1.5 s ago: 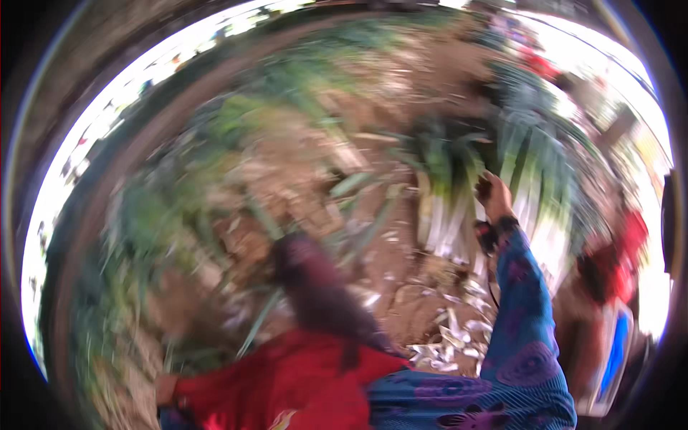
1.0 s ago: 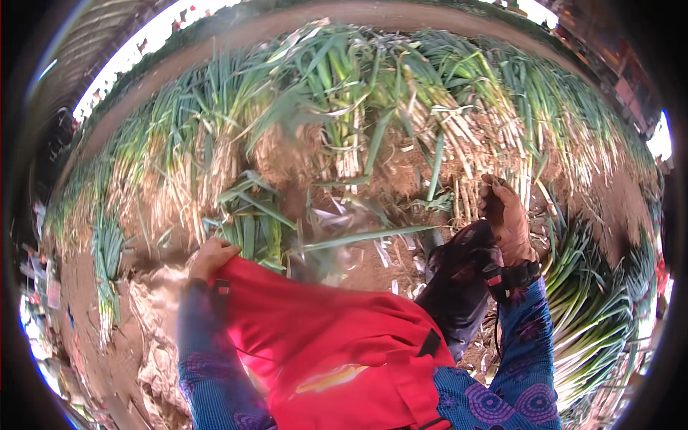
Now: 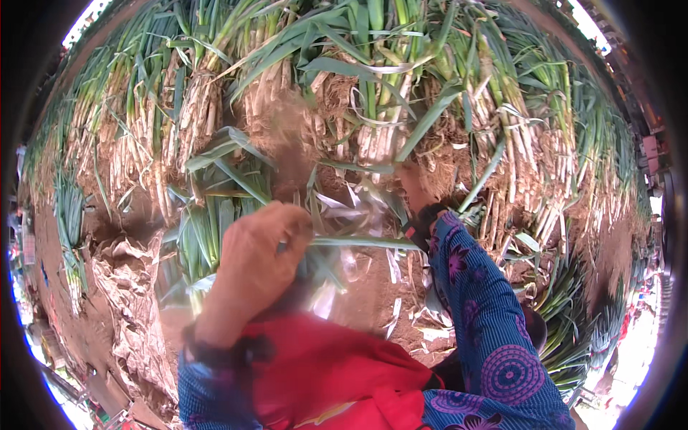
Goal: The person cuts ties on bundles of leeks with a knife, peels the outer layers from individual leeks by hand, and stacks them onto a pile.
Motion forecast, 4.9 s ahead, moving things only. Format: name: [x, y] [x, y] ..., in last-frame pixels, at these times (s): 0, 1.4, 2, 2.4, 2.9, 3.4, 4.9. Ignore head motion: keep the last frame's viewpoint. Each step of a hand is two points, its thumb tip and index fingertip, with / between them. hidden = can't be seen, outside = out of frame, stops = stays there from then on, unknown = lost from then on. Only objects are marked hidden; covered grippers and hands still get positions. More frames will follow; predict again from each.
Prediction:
bundle of leeks: [385, 70] [401, 102] [427, 118] [431, 132] [436, 131] [479, 144] [432, 100]
left hand: [300, 230]/[299, 217] [334, 181]/[332, 164] [371, 128]/[373, 121] [374, 129]/[381, 115] [388, 153]/[383, 150] [404, 170]/[387, 170] [353, 115]/[352, 80]
right hand: [396, 166]/[392, 171] [406, 176]/[398, 179] [417, 234]/[403, 236] [429, 229]/[408, 231] [405, 247]/[401, 236] [395, 229]/[381, 233] [519, 127]/[527, 126]

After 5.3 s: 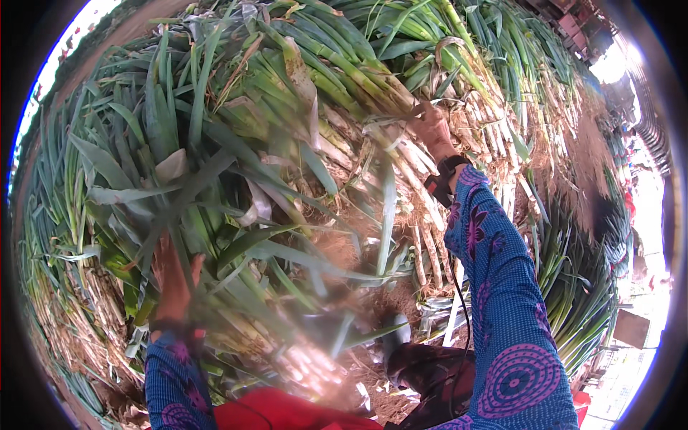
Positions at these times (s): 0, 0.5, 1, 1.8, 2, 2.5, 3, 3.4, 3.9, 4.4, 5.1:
long leaf tie: hidden hidden hidden hidden hidden hidden hidden hidden [412, 139] [427, 246] [333, 367]
right hand: [406, 118]/[411, 110] [406, 114]/[410, 112] [413, 123]/[420, 120] [419, 128]/[416, 122] [420, 139]/[423, 141] [450, 251]/[450, 254] [469, 259]/[468, 261] [455, 279]/[454, 284] [477, 251]/[464, 255] [464, 232]/[457, 224] [386, 336]/[383, 328]

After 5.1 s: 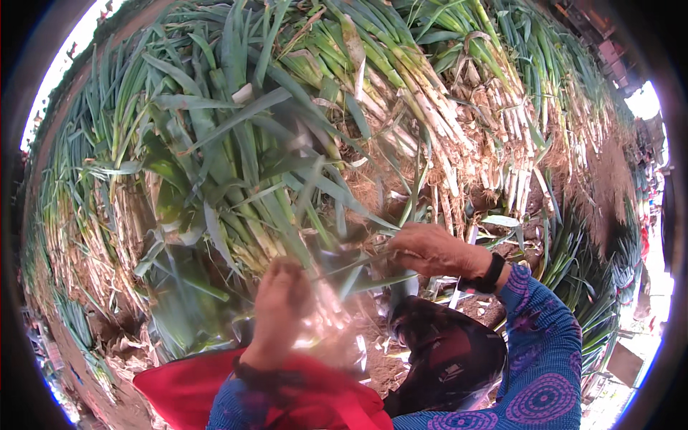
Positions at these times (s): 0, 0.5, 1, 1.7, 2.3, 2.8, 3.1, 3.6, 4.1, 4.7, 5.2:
long leaf tie: [349, 264] [295, 385] outside [251, 409] outside outside outside [469, 405] hidden hidden hidden
left hand: [294, 268]/[303, 270] [175, 350]/[182, 349] outside outside outside outside outside outside/[354, 419] [306, 418]/[311, 403] [129, 408]/[117, 391] [252, 294]/[254, 283]
right hand: [399, 260]/[398, 252] [427, 366]/[432, 360] outside [255, 394]/[251, 379] outside outside outside [457, 416]/[454, 406] [564, 387]/[565, 385] [473, 345]/[453, 318] [454, 377]/[439, 354]

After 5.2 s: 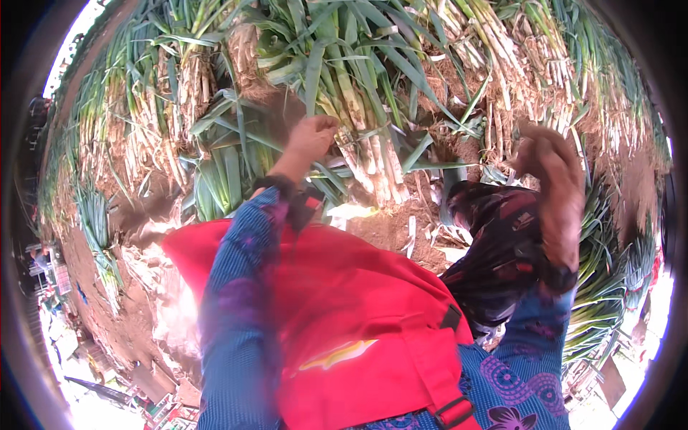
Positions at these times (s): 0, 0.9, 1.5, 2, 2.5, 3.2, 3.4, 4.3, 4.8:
long knife: [508, 197] [508, 197] [508, 197] [508, 197] [508, 197] [528, 189] [542, 161] [417, 176] [413, 193]
left hand: [336, 130]/[338, 125] [341, 136]/[337, 138] [340, 119]/[335, 128] [339, 128]/[345, 117] [349, 149]/[346, 151] [355, 157]/[353, 154] [369, 159]/[365, 157] [363, 154]/[361, 152] [359, 155]/[362, 153]
right hand: [547, 145]/[530, 134] [569, 179]/[561, 171] [467, 128]/[456, 127] [522, 256]/[519, 251] [483, 263]/[486, 259] [527, 287]/[521, 284] [562, 232]/[564, 227] [459, 224]/[464, 214] [448, 246]/[453, 235]

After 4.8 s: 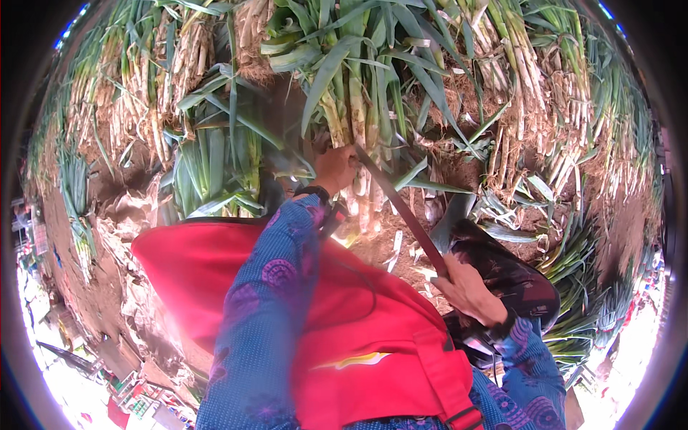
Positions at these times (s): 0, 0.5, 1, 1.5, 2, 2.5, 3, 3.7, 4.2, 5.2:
long knife: [409, 217] [424, 229] [426, 164] [410, 158] [404, 135] [394, 188] [463, 164] [418, 113] [373, 109] [488, 81]
green leaf tie: hidden hidden [352, 63] [362, 77] [365, 68] [365, 76] [163, 11] [126, 293] [130, 299] hidden
left hand: [354, 159]/[356, 156] [350, 116]/[348, 115] [324, 79]/[320, 72] [342, 77]/[347, 68] [362, 87]/[363, 85] [348, 74]/[351, 72] unknown
right hand: [435, 275]/[441, 263] [449, 294]/[453, 292] [437, 232]/[429, 233] [417, 239]/[408, 234] [410, 197]/[412, 191] [391, 232]/[397, 223] [453, 229]/[449, 227] [424, 219]/[429, 220] [386, 212]/[389, 211] [492, 208]/[495, 210]

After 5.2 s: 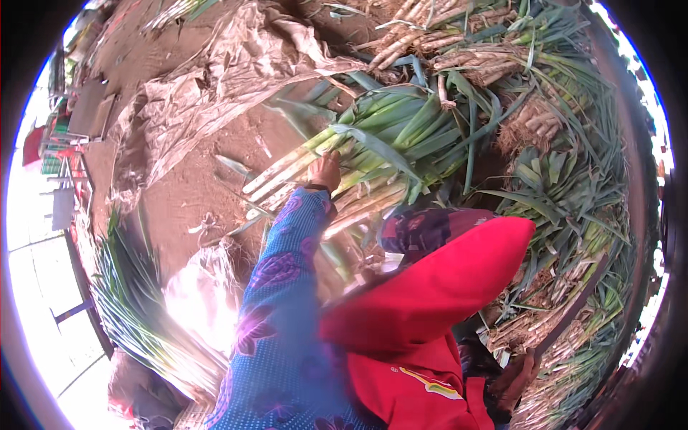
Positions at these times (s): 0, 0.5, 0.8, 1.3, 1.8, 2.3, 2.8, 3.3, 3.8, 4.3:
long knife: [575, 306] [610, 321] [528, 220] [463, 194] [445, 191] [468, 186] hidden hidden hidden hidden
handful of leaf scraps: hidden hidden hidden [451, 96] [450, 100] [444, 116] [418, 89] [350, 35] [570, 111] [644, 220]
left hand: [335, 168]/[337, 158] [262, 98]/[259, 100] [415, 78]/[418, 74] [446, 113]/[449, 108] [441, 116]/[443, 111] [443, 112]/[441, 110] [422, 89]/[417, 87] outside/[358, 1] unknown
right hand: [533, 352]/[529, 354] [572, 358]/[568, 356] [513, 283]/[508, 280] [461, 250]/[452, 251] [436, 238]/[431, 238] [466, 207]/[459, 216] [547, 299]/[540, 297] [508, 393]/[502, 390] [586, 338]/[589, 319] [564, 297]/[549, 268]

